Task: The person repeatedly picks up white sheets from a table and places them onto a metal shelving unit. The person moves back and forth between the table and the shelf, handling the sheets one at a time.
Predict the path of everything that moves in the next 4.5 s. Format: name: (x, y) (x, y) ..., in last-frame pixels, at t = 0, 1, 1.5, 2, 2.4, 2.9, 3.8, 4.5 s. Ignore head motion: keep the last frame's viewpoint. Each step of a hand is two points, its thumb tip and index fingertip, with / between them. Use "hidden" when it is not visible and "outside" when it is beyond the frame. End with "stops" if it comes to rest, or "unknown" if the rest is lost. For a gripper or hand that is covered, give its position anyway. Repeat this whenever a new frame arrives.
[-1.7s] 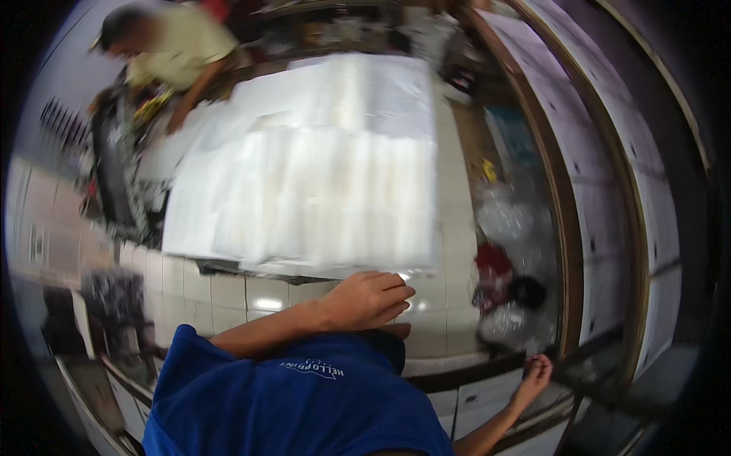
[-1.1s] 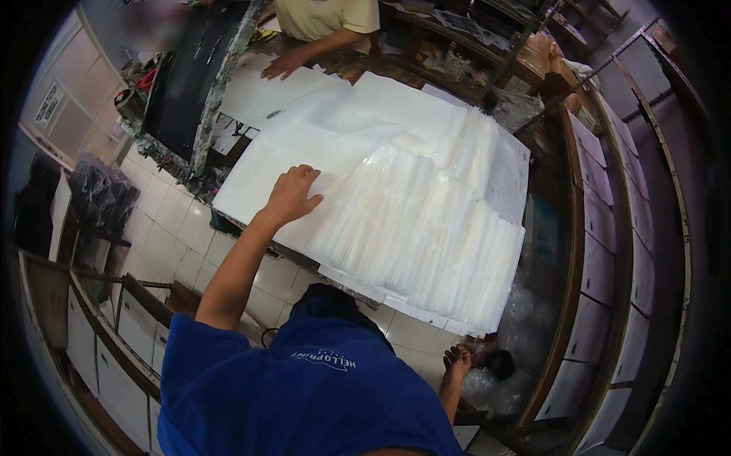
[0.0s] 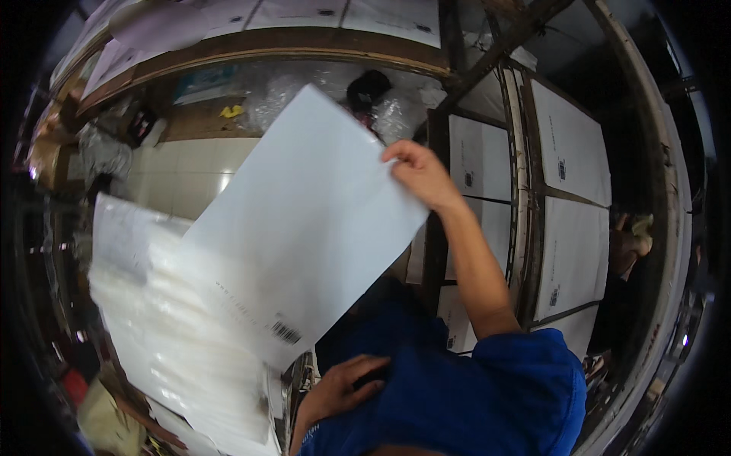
white printed plastic sheet: (299, 222) (504, 189) (507, 190) (482, 160) stops
white printed plastic sheet: hidden hidden hidden hidden hidden outside (196, 423) (247, 414)
left hand: (381, 382)/(386, 358) (362, 337)/(358, 337) (366, 328)/(363, 330) (372, 319)/(369, 315) (339, 377)/(335, 353) (230, 449)/(222, 444) (210, 401)/(202, 398) (322, 428)/(313, 421)
right hand: (395, 173)/(384, 165) (551, 189)/(549, 189) (554, 190)/(555, 190) (484, 161)/(487, 154) (383, 231)/(384, 235) (398, 274)/(399, 276) (393, 290)/(396, 294) (297, 385)/(285, 383)

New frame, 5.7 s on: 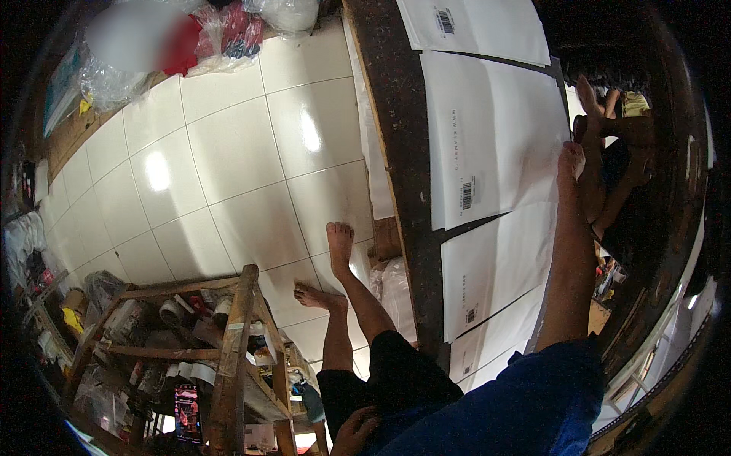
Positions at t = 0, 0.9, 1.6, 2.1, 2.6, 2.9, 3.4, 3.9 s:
white printed plastic sheet: hidden hidden hidden outside outside outside outside (467, 258)
left hand: (374, 419)/(373, 407) (383, 427)/(379, 413) outside outside outside outside outside (384, 448)/(379, 437)
right hand: (567, 148)/(565, 145) (520, 150)/(523, 136) (377, 343)/(375, 340) (417, 324)/(417, 317) outside outside (492, 400)/(484, 403) (542, 246)/(542, 241)

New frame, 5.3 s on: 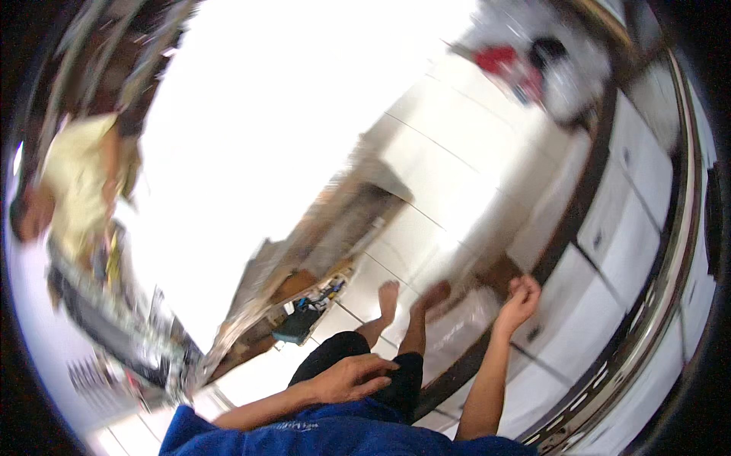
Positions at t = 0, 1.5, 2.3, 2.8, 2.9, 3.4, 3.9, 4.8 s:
white printed plastic sheet: hidden (282, 331) (489, 376) (510, 390) (509, 391) (499, 390) stops
white printed plastic sheet: hidden hidden hidden hidden hidden hidden (111, 301) (153, 244)
left hand: (387, 383)/(396, 368) (325, 426)/(325, 416) (319, 394)/(319, 390) (321, 395)/(320, 391) (320, 396)/(320, 390) (329, 397)/(331, 391) (278, 401)/(274, 390) (197, 224)/(177, 212)
right hand: (524, 284)/(523, 279) (355, 394)/(347, 384) (534, 410)/(533, 407) (549, 416)/(550, 414) (550, 415)/(551, 413) (531, 400)/(537, 397) (385, 359)/(384, 359) (409, 386)/(409, 386)

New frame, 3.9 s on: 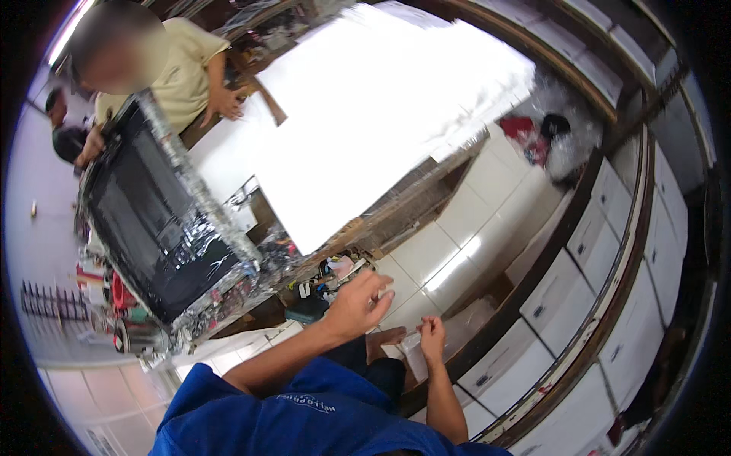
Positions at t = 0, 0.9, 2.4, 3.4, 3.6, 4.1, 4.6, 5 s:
white printed plastic sheet: (228, 154) (272, 145) (410, 396) (443, 435) (443, 441) (449, 423) stops
white printed plastic sheet: hidden hidden hidden hidden hidden hidden (213, 125) (298, 130)
left hand: (389, 296)/(389, 283) (347, 140)/(327, 126) (324, 376)/(328, 372) (295, 378)/(296, 374) (296, 376)/(298, 371) (360, 361)/(364, 354) (346, 195)/(340, 177) (376, 135)/(363, 123)
right hand: (426, 319)/(423, 321) (422, 370)/(421, 370) (426, 446)/(428, 445) outside outside (425, 362)/(426, 358) (438, 373)/(435, 374) (419, 385)/(417, 386)

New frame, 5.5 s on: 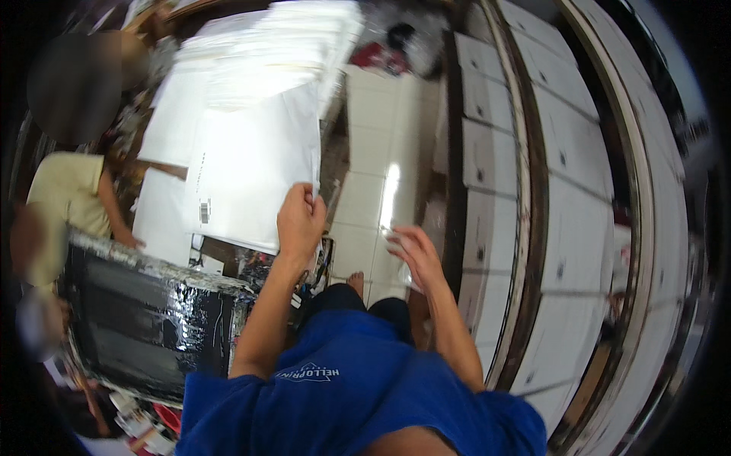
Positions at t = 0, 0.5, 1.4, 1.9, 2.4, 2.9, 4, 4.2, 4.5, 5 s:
white printed plastic sheet: (254, 173) (381, 296) (437, 378) (471, 384) (480, 373) (484, 366) hidden hidden hidden hidden
white printed plastic sheet: hidden hidden hidden hidden hidden hidden (189, 204) (202, 197) (196, 185) (243, 59)
left hand: (317, 198)/(310, 191) (404, 357)/(404, 348) (334, 395)/(331, 394) (323, 398)/(322, 396) (328, 402)/(326, 402) (347, 391)/(344, 388) (226, 145)/(211, 155) (236, 142)/(222, 153) (208, 138)/(209, 140) (305, 7)/(301, 3)
right hand: (404, 240)/(396, 230) (423, 337)/(417, 332) (487, 390)/(486, 388) (516, 381)/(516, 379) (524, 368)/(525, 366) (467, 343)/(470, 340) (432, 149)/(433, 152) (409, 113)/(407, 114) (374, 35)/(368, 35) outside/(287, 2)

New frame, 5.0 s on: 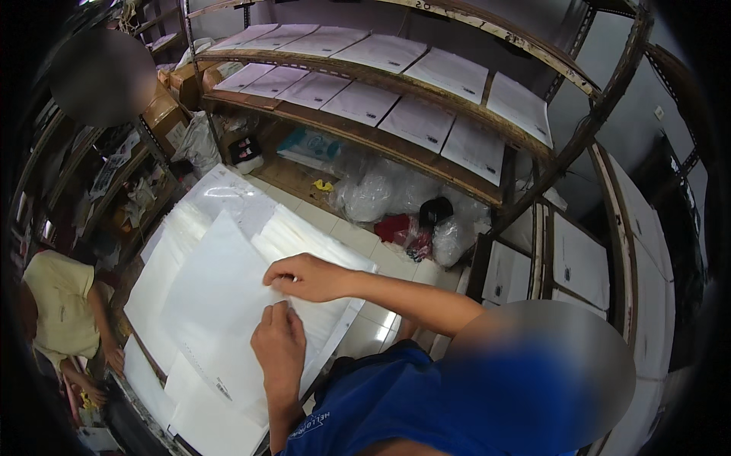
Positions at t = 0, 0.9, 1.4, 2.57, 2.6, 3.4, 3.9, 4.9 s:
white printed plastic sheet: (223, 308) (505, 137) (518, 140) (505, 110) (505, 110) hidden hidden hidden
white printed plastic sheet: hidden hidden hidden hidden hidden (173, 372) (169, 371) (386, 90)
left hand: (289, 314)/(285, 306) (415, 190)/(409, 183) (396, 221)/(386, 217) (378, 174)/(368, 176) (363, 174)/(352, 176) (203, 374)/(198, 377) (189, 367)/(189, 370) (323, 156)/(316, 156)
right hand: (278, 285)/(271, 284) (530, 97)/(529, 98) (529, 95)/(528, 95) (494, 64)/(493, 60) (485, 59)/(483, 56) (338, 100)/(334, 101) (315, 139)/(311, 141) (419, 60)/(412, 58)

